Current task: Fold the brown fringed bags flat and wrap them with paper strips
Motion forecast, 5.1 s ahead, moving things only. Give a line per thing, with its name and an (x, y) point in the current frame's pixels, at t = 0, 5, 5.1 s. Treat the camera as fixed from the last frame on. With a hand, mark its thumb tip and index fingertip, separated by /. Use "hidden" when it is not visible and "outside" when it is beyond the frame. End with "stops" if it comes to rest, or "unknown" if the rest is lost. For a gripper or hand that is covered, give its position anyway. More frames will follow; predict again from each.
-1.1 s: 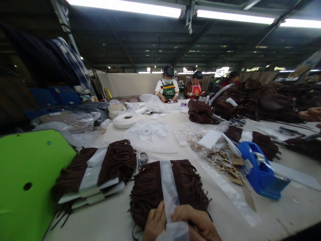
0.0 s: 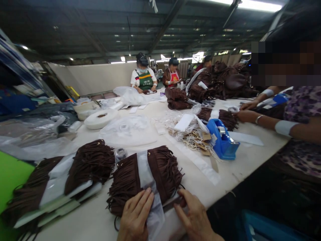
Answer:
right hand: (179, 205)/(177, 194) (144, 158)/(140, 160) (140, 167)/(138, 167)

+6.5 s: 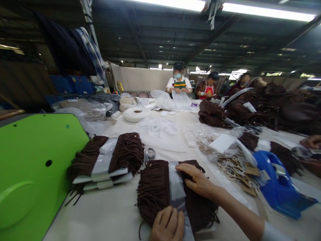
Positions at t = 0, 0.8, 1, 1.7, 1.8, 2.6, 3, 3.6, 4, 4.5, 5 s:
brown fringed bag: (176, 193) (178, 194) (180, 196) (181, 194) (181, 195) (180, 195) (180, 196) (180, 196) (180, 199) (178, 195) (179, 194)
wide translucent paper strip: (177, 191) (179, 204) (181, 205) (182, 209) (183, 210) (182, 209) (181, 208) (181, 207) (182, 210) (179, 195) (179, 192)
left hand: (179, 223)/(183, 213) (177, 236)/(185, 220) (180, 240)/(187, 228) outside/(188, 234) (182, 240)/(188, 234) outside/(188, 232) (185, 237)/(187, 230) (184, 237)/(188, 229) outside (173, 223)/(171, 201) (176, 228)/(182, 213)
right hand: (188, 179)/(175, 169) outside outside outside outside outside outside outside outside (183, 205)/(180, 208) (182, 197)/(184, 209)

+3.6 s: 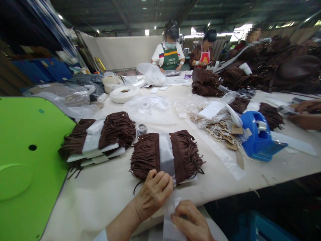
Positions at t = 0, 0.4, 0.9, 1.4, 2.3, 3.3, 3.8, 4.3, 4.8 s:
wide translucent paper strip: (168, 166) (168, 167) (165, 157) (167, 156) (167, 154) hidden hidden (169, 155) (166, 159)
piece of clear tape: hidden hidden hidden hidden hidden (269, 134) (288, 145) (220, 153) (162, 159)
left hand: (169, 185)/(173, 180) (171, 193)/(175, 187) (160, 178)/(157, 163) (163, 180)/(169, 170) (168, 181)/(170, 169) unknown
right hand: (176, 218)/(171, 222) (172, 216)/(167, 218) (168, 163)/(166, 167) (168, 158)/(171, 167) (169, 157)/(171, 161) (271, 127)/(269, 129) (289, 148)/(285, 151) (256, 166)/(261, 172) (166, 160)/(169, 161)

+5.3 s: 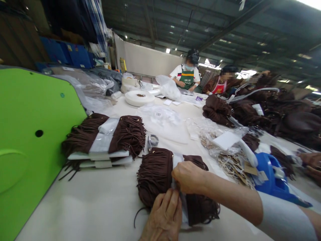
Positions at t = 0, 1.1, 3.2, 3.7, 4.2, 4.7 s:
brown fringed bag: (177, 187) (179, 183) (185, 175) (170, 186) (167, 176) (167, 177)
wide translucent paper strip: (178, 187) (180, 177) (179, 177) (179, 177) (179, 177) hidden
small narrow white paper strip: hidden hidden (266, 142) (173, 157) (149, 158) (150, 161)
left hand: (177, 212)/(181, 198) (178, 218)/(181, 206) unknown
right hand: (180, 184)/(177, 182) (188, 207)/(175, 195) (273, 147)/(263, 150) (175, 158)/(174, 164) (153, 159)/(156, 165) (154, 159)/(155, 166)

